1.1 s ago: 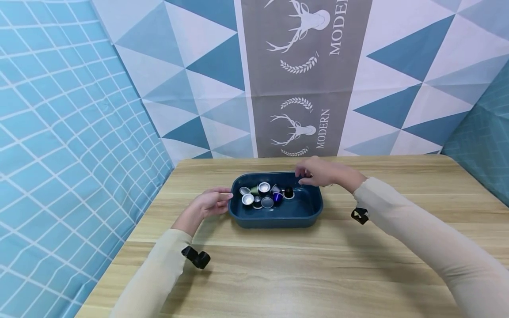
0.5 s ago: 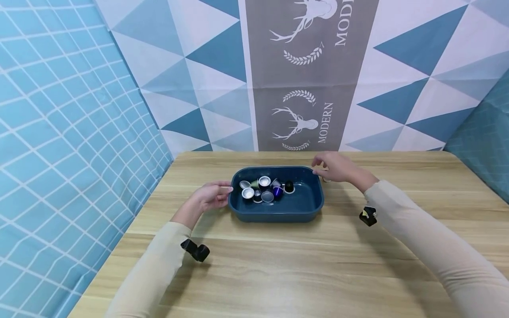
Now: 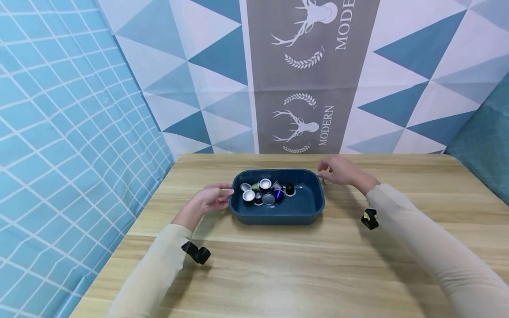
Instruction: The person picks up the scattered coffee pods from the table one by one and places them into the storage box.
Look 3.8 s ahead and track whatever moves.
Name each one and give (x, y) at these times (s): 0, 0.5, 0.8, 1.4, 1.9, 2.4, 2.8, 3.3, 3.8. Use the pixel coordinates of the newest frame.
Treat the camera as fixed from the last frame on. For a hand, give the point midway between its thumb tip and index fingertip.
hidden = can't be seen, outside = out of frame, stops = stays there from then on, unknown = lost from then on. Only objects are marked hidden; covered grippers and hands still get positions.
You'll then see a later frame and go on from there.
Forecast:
dark coffee pod with silver rim: (327, 180) (327, 180) (327, 180) (328, 180) (328, 180) (332, 181) (335, 182) stops
right hand: (316, 174) (321, 177) (320, 178) (321, 179) (321, 181) (324, 184) (327, 186) stops

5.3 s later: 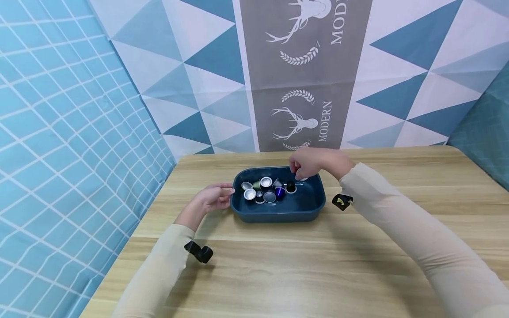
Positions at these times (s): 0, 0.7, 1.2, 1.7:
dark coffee pod with silver rim: (300, 174) (292, 179) (291, 185) (291, 188)
right hand: (292, 176) (284, 179) (286, 182) (284, 190)

